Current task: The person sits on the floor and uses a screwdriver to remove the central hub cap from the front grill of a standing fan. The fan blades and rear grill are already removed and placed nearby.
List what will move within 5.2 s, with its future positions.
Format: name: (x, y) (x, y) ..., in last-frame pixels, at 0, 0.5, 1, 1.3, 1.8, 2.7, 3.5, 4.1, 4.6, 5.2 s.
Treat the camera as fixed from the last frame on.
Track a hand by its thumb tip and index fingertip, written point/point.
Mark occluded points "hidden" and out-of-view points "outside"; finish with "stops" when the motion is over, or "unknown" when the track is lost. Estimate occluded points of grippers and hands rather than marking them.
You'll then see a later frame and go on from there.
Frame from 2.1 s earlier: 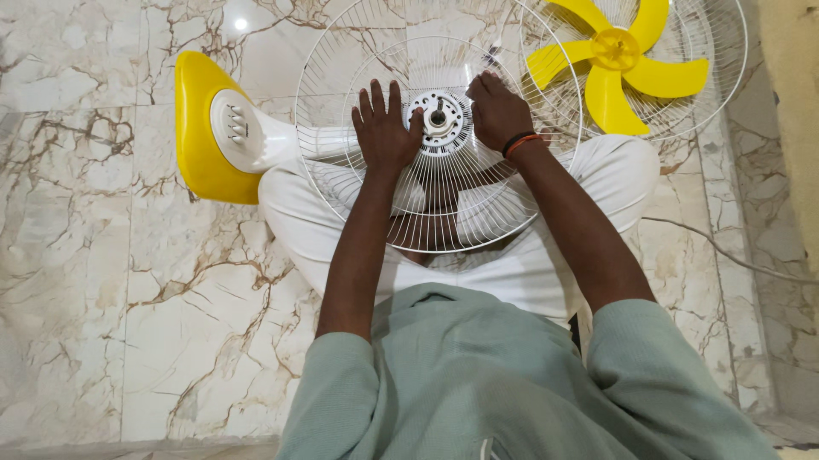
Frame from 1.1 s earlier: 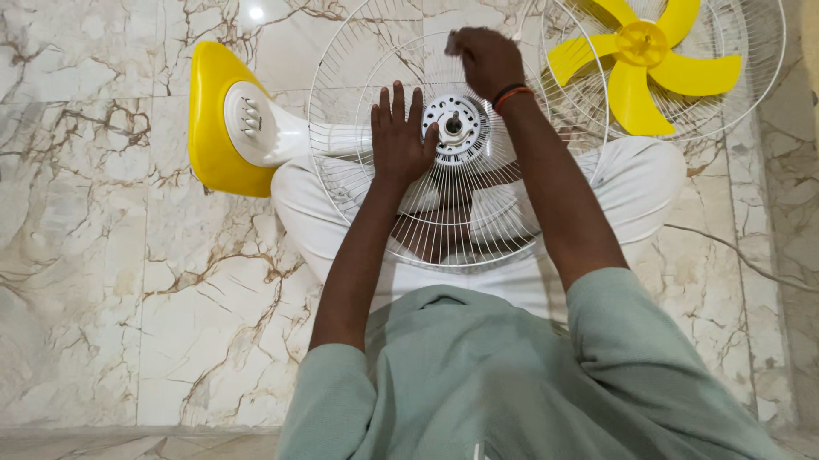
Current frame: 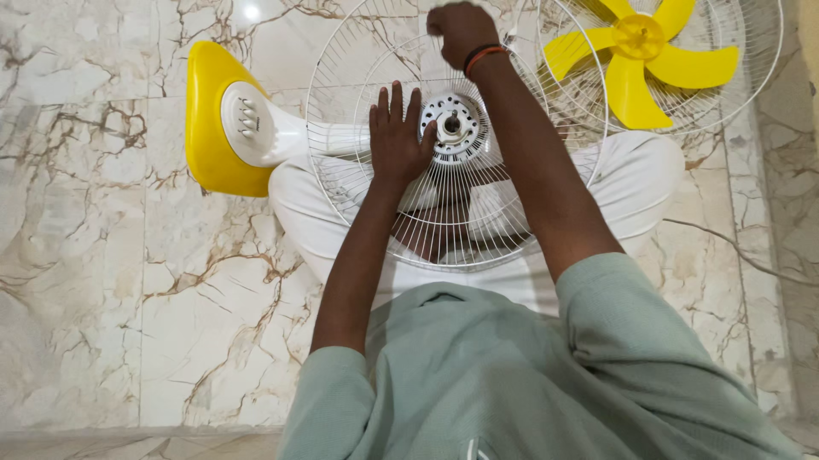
small grey cleaning rag: (433, 28) (438, 98) (444, 70) (438, 78) (434, 60) (434, 59) (443, 91) (397, 77) (384, 105) (382, 120)
yellow and white fan body with wire grille: (362, 139) (362, 139) (362, 139) (362, 139) (362, 139) (364, 129) (359, 133) (371, 135) (370, 139) (379, 138)
left hand: (434, 122)/(416, 90) (433, 122)/(416, 90) (440, 115)/(422, 82) (439, 82)/(437, 68) (429, 57)/(425, 59) (424, 61)/(421, 59) (428, 93)/(429, 91) (388, 81)/(397, 81) (378, 105)/(378, 106) (373, 120)/(375, 120)
right hand: (447, 35)/(435, 30) (448, 100)/(434, 90) (455, 66)/(443, 56) (447, 60)/(444, 42) (533, 78)/(534, 66) (513, 96)/(514, 82) (511, 101)/(512, 87) stops

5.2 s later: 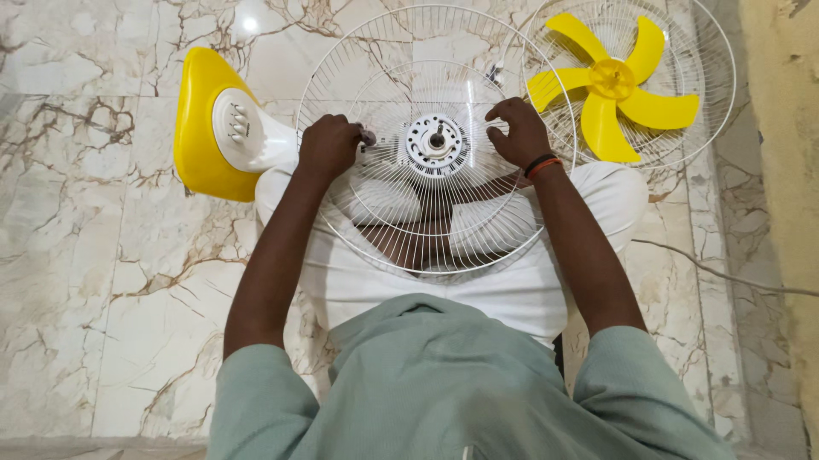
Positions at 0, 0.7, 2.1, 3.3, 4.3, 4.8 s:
small grey cleaning rag: (367, 137) (375, 152) (363, 159) (420, 156) (412, 184) (432, 166)
yellow and white fan body with wire grille: (363, 153) (377, 144) (364, 149) (346, 148) stops
left hand: (359, 136)/(361, 136) (372, 157)/(371, 157) (354, 162)/(357, 166) (412, 162)/(414, 164) (397, 184)/(405, 181) (415, 169)/(416, 168)

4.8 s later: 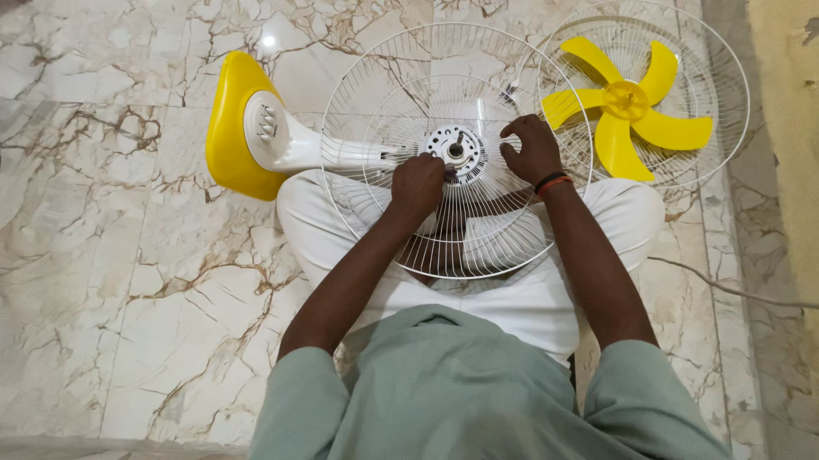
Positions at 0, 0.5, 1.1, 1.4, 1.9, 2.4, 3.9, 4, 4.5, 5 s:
small grey cleaning rag: (449, 174) (424, 220) (434, 184) (412, 229) (435, 184) (436, 190) (446, 237) (449, 226) (439, 146) (440, 135)
yellow and white fan body with wire grille: (369, 156) (369, 154) (367, 153) (368, 153) (368, 151) (367, 152) (368, 150) (370, 151) (364, 142) (359, 141)
left hand: (432, 176)/(434, 175) (406, 227)/(408, 222) (423, 194)/(432, 184) (403, 230)/(406, 227) (423, 190)/(431, 186) (425, 189)/(435, 184) (437, 239)/(437, 233) (437, 223)/(441, 220) (445, 164)/(456, 130) (452, 164)/(447, 127)
right hand: (504, 147)/(505, 136) (505, 147)/(506, 136) (503, 146)/(505, 135) (503, 146)/(506, 134) (504, 147)/(507, 136) (503, 148)/(505, 136) (498, 145)/(500, 131) (478, 157)/(481, 134) (476, 150)/(467, 131) (474, 142)/(468, 130)

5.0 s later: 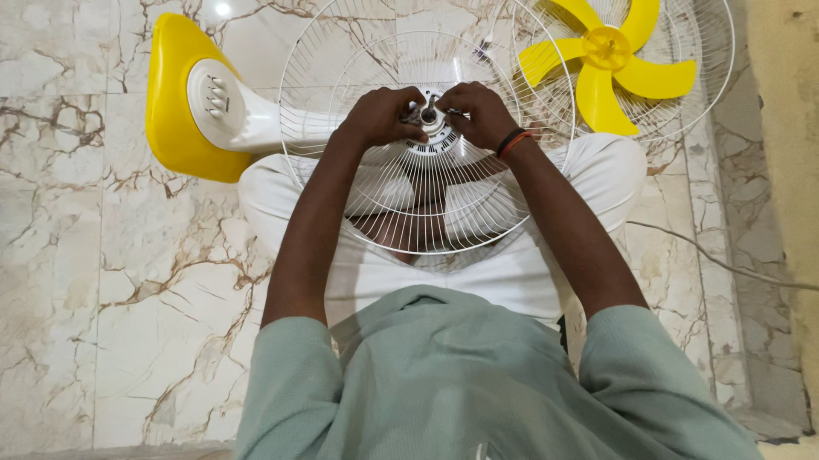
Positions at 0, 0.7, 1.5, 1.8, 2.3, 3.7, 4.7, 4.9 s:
white plastic hub lock nut: (430, 118) (430, 114) (431, 114) (422, 105) stops
left hand: (427, 145)/(419, 106) (436, 138)/(417, 95) (429, 145)/(414, 131) (420, 134)/(405, 128) (421, 134)/(413, 92) (423, 135)/(411, 116) (416, 136)/(403, 90) (419, 137)/(414, 86)
right hand: (449, 120)/(441, 107) (447, 108)/(442, 93) (447, 128)/(437, 99) (438, 114)/(429, 91) (447, 103)/(437, 88) (443, 108)/(437, 84) (446, 110)/(439, 88) (451, 104)/(440, 84)

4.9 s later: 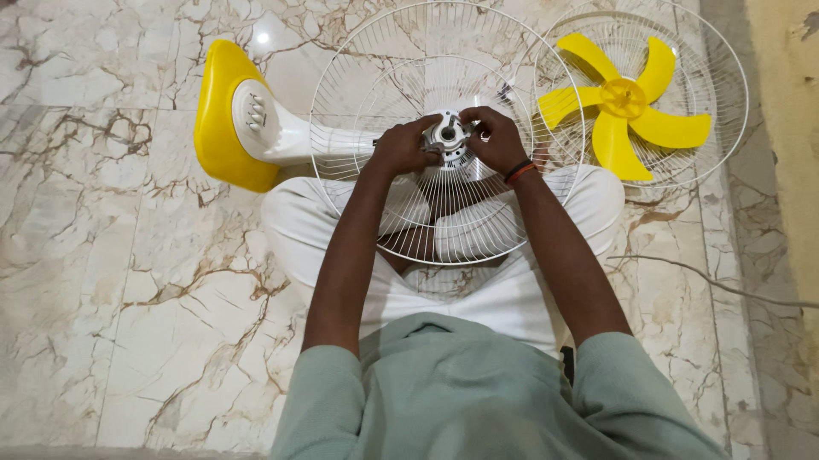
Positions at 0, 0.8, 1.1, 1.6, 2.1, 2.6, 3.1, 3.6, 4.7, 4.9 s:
small grey cleaning rag: (430, 142) (436, 142) (432, 140) (437, 136) (431, 143) (414, 168) (435, 143) (440, 132) (438, 139) (429, 142)
left hand: (439, 166)/(438, 119) (448, 162)/(442, 124) (447, 157)/(436, 123) (445, 162)/(443, 126) (444, 167)/(443, 111) (424, 180)/(412, 165) (441, 169)/(433, 132) (453, 157)/(456, 114) (452, 167)/(448, 120) (447, 167)/(432, 134)

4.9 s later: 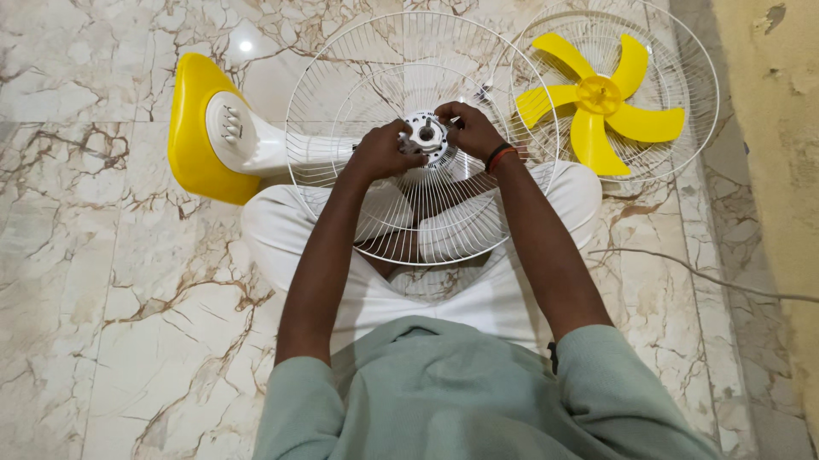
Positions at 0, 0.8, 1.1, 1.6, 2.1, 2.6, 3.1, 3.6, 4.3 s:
left hand: (425, 166)/(409, 134) (408, 161)/(399, 146) (417, 159)/(397, 154) (423, 155)/(405, 139) (425, 163)/(402, 117) (410, 157)/(394, 126) (416, 160)/(404, 132) stops
right hand: (447, 134)/(437, 115) (446, 133)/(436, 116) (443, 128)/(435, 115) (446, 130)/(436, 116) (445, 137)/(434, 115) (438, 142)/(432, 114) (429, 133)/(431, 116) (430, 131)/(431, 119) (428, 126)/(421, 111)

